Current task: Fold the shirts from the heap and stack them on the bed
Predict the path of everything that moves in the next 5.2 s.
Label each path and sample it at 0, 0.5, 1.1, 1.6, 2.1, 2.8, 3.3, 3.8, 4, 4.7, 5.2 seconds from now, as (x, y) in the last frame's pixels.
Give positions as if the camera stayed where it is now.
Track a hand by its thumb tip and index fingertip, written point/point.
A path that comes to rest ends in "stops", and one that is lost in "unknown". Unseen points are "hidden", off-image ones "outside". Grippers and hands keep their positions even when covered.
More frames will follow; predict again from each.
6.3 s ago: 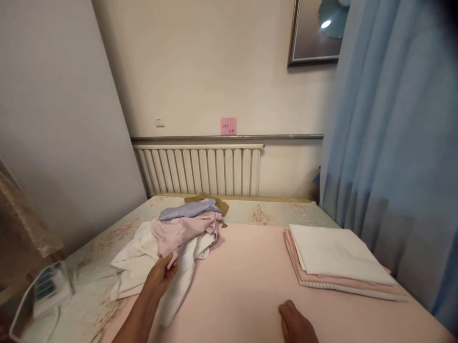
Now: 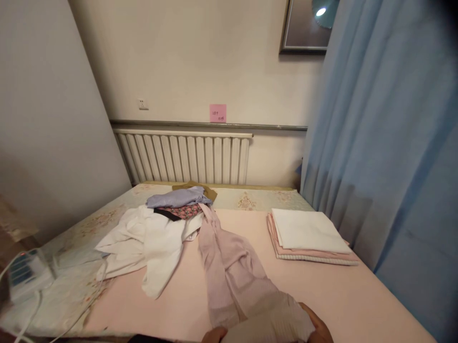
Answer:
pale pink button-up shirt: hidden (243, 278) (253, 258) (246, 250) (245, 254) (245, 254) (245, 255) (245, 254) (245, 253) (243, 251) (245, 254)

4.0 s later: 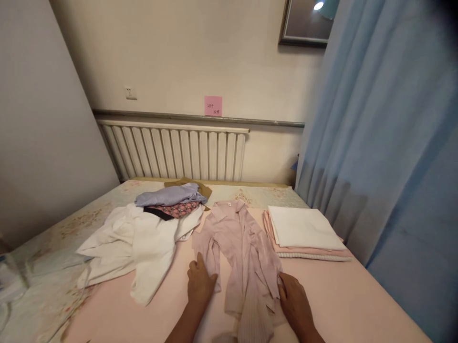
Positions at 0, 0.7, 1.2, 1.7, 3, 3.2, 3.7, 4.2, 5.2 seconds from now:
pale pink button-up shirt: (241, 253) (239, 251) (241, 255) (237, 255) (233, 262) (233, 267) (231, 269) (231, 272) (232, 267)
right hand: (280, 285)/(278, 277) (281, 285)/(279, 277) (283, 283)/(282, 275) (287, 281)/(287, 276) (290, 294)/(288, 298) (310, 309)/(307, 312) (300, 305)/(299, 303) (309, 308)/(306, 302) (249, 313)/(239, 299)

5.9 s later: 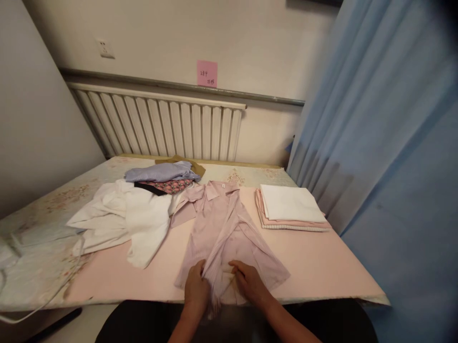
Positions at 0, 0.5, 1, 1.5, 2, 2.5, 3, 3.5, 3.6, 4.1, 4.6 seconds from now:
left hand: (200, 281)/(204, 261) (203, 282)/(210, 262) (181, 266)/(180, 261) (176, 272)/(178, 268) (207, 245)/(208, 234) stops
right hand: (238, 270)/(229, 265) (238, 274)/(231, 270) (238, 269)/(229, 261) (233, 269)/(227, 257) (235, 270)/(226, 258) (243, 224)/(239, 225) (245, 219)/(244, 221) (238, 220)/(237, 222) (240, 219)/(239, 220) (258, 209)/(255, 209) (263, 204)/(261, 204)

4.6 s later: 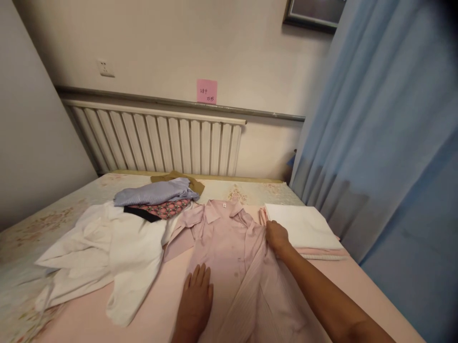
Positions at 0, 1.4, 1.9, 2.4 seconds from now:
pale pink button-up shirt: (236, 265) (231, 253) (229, 251) (221, 256)
right hand: (272, 228)/(268, 228) (254, 207)/(258, 206) (240, 202)/(239, 201) (193, 218)/(191, 218)

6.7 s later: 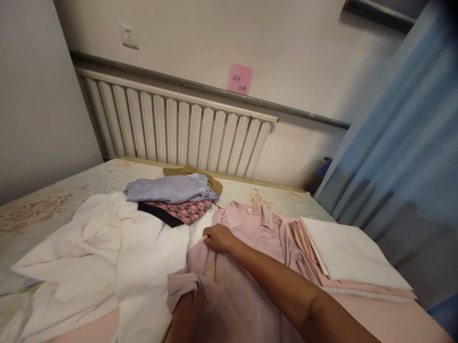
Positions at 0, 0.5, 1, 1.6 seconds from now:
pale pink button-up shirt: (243, 284) (243, 281) (247, 280) (257, 273)
right hand: (208, 240)/(204, 240) (215, 219)/(216, 217) (227, 233)/(224, 224) (219, 261)/(210, 251)

